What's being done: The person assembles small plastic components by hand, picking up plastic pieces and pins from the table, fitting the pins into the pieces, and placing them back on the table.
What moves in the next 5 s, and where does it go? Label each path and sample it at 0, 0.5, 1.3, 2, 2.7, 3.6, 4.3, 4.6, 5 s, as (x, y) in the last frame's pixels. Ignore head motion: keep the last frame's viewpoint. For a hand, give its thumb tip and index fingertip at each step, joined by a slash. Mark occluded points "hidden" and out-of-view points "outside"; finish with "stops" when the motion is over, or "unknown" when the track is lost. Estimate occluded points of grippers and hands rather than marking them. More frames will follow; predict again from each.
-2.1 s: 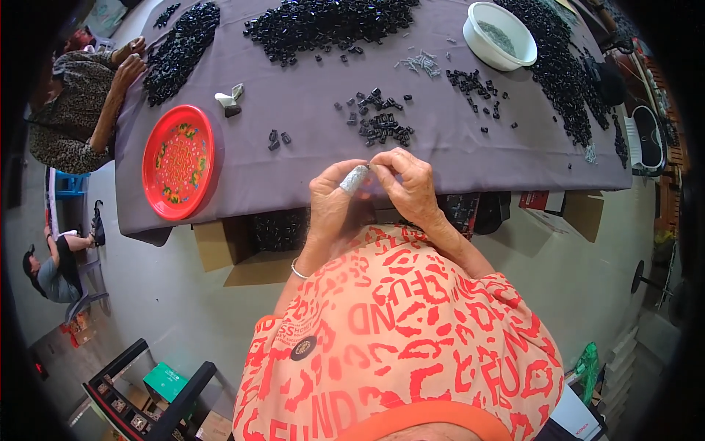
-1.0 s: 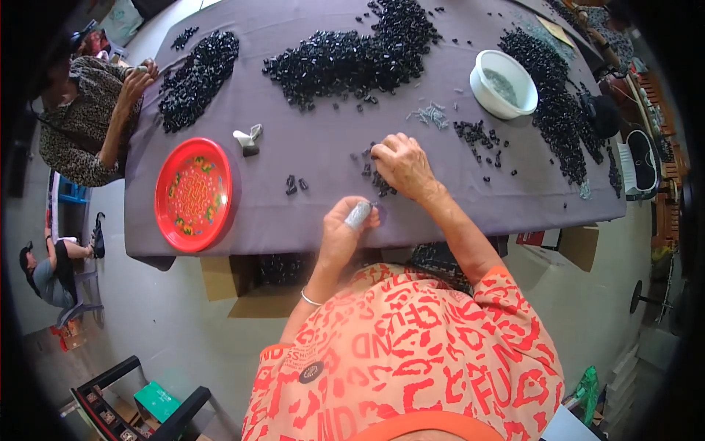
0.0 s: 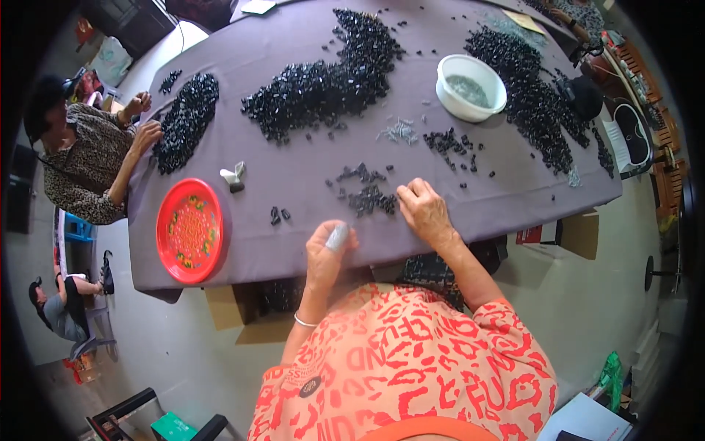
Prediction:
small black plastic piece: (397, 195) (391, 188) (374, 157) (360, 199) (376, 200) (369, 227) (364, 228) stops
right hand: (402, 199)/(401, 192) (393, 182)/(392, 180) (377, 162)/(376, 151) (368, 196)/(365, 191) (378, 204)/(376, 193) (374, 232)/(371, 222) (371, 233)/(368, 224) (370, 235)/(367, 224) (366, 232)/(364, 225)

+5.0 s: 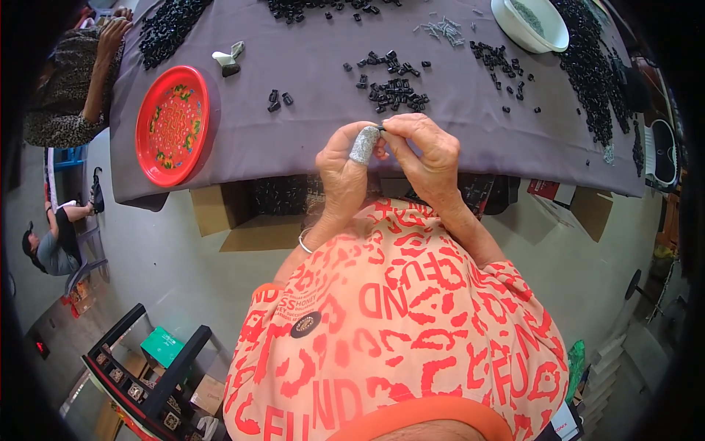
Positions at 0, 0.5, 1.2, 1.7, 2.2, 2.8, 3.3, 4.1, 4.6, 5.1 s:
small black plastic piece: (378, 128) (377, 128) hidden hidden hidden hidden (310, 94) stops
small black plastic piece: (425, 64) (425, 64) (425, 64) (425, 64) (425, 64) (426, 64) (404, 112) (381, 128) (377, 134) (375, 131)
left hand: (372, 135)/(376, 127) (367, 138)/(369, 126) (372, 129)/(371, 129) (371, 132)/(374, 131) (365, 135)/(370, 135) (317, 104)/(317, 94) (363, 122)/(358, 114) (370, 135)/(370, 129) stops
right hand: (390, 133)/(390, 125) (386, 130)/(383, 119) (383, 133)/(379, 117) (369, 143)/(366, 113) (343, 152)/(340, 114) (428, 70)/(429, 61) (410, 112)/(413, 104) (387, 128)/(390, 122) (434, 44)/(435, 40) (449, 75)/(450, 69)

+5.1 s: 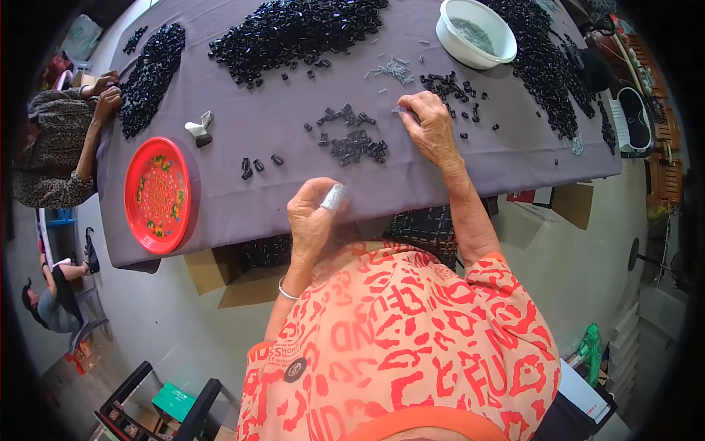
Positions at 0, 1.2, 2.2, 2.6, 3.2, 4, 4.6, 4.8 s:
small black plastic piece: (340, 184) (336, 182) (345, 198) (346, 201) (345, 201) (340, 197) (322, 190) (319, 187)
small grey pin: (397, 109) (401, 113) (349, 197) (348, 199) (347, 199) (344, 196) hidden hidden
left hand: (339, 192)/(338, 185) (329, 185)/(329, 181) (338, 202)/(339, 194) (340, 204)/(339, 197) (336, 201)/(340, 195) (334, 199)/(337, 194) (318, 192)/(319, 187) (314, 190)/(315, 184)
right hand: (403, 113)/(403, 106) (403, 118)/(402, 112) (357, 198)/(357, 193) (359, 201)/(357, 197) (357, 200)/(355, 196) (353, 199)/(351, 193) (349, 150)/(346, 146) (337, 129)/(337, 123)

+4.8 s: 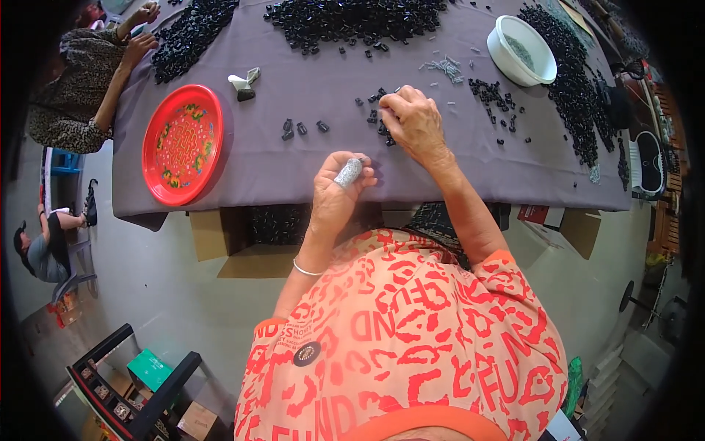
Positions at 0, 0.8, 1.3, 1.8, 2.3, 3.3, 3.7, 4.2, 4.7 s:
small black plastic piece: (361, 161) (367, 163) (367, 162) (364, 163) (366, 164) (364, 161) (363, 160) (363, 159) (375, 173)
small black plastic piece: hidden hidden hidden hidden hidden (398, 93) (418, 107) (411, 134) (388, 168)
right hand: (383, 111)/(384, 106) (406, 115)/(404, 108) (397, 126)/(397, 120) (390, 127)/(389, 118) (406, 104)/(403, 95) (397, 94)/(400, 88) (418, 111)/(416, 103) (412, 140)/(411, 125) (392, 174)/(396, 164)

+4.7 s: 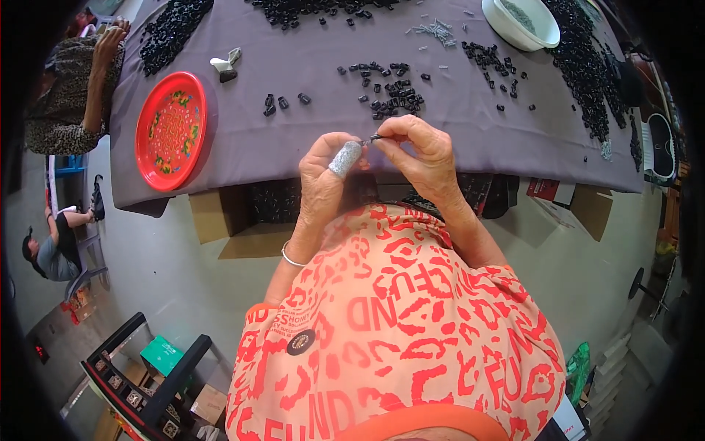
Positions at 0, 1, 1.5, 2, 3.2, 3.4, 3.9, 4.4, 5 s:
left hand: (352, 148)/(354, 140) (359, 151)/(361, 143) (358, 149)/(363, 143) (357, 147)/(361, 136) (365, 140)/(365, 140) (360, 149)/(363, 144) (355, 150)/(358, 146) (368, 142)/(369, 139) (274, 103)/(270, 94)
right hand: (381, 143)/(384, 132) (380, 149)/(380, 141) (377, 147)/(378, 140) (375, 139)/(374, 127) (377, 145)/(367, 125) (346, 162)/(334, 131) (333, 168)/(325, 130) (355, 152)/(350, 121) (444, 72)/(447, 65)

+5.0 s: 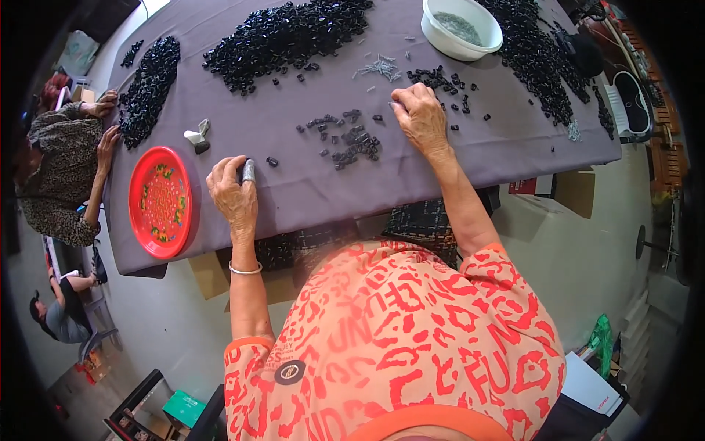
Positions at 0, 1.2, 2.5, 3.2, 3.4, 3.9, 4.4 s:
small black plastic piece: (378, 118) hidden (325, 186) (325, 192) (324, 192) (321, 192) (286, 188)
left hand: (247, 167)/(241, 160) (371, 118)/(371, 116) (319, 190)/(320, 181) (325, 197)/(322, 190) (325, 198)/(322, 191) (320, 196)/(319, 190) (286, 195)/(285, 190)
right hand: (395, 104)/(397, 96) (401, 112)/(401, 107) (340, 183)/(340, 176) (338, 191)/(337, 184) (338, 193)/(338, 185) (334, 191)/(333, 186) (320, 127)/(314, 121)

